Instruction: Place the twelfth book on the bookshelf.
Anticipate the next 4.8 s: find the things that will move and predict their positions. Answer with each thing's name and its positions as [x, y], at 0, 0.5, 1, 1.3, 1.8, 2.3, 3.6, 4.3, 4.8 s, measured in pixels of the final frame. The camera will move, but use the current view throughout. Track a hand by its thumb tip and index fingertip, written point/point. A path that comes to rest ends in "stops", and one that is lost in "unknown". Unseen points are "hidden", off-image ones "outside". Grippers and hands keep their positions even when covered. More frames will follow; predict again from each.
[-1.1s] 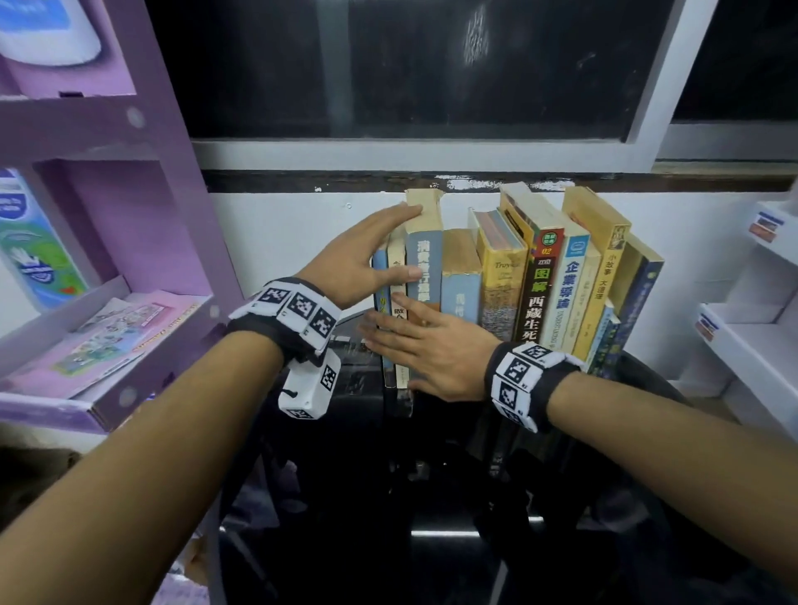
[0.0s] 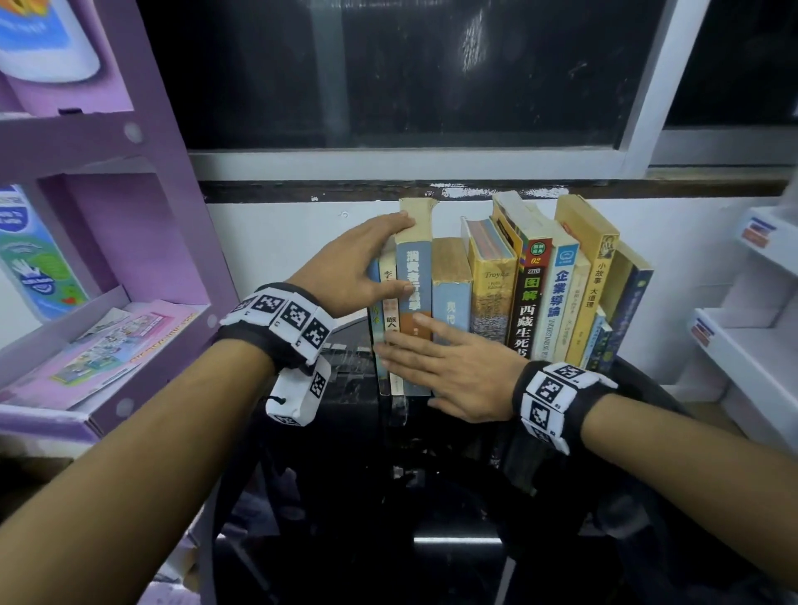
thin cream paperback book: [390, 312] [393, 266] stops
left hand: [412, 281]/[409, 217] [456, 291]/[461, 229] [451, 293]/[459, 235] [463, 272]/[469, 217] [539, 293]/[548, 214] [506, 307]/[538, 222] [528, 294]/[545, 220] [607, 272]/[631, 212] [605, 264]/[640, 209]
right hand: [427, 399]/[387, 350] [457, 392]/[424, 343] [455, 391]/[422, 342] [471, 398]/[436, 350] [516, 401]/[480, 354] [507, 399]/[472, 354] [543, 399]/[505, 350] [559, 413]/[522, 365] [554, 411]/[519, 364]

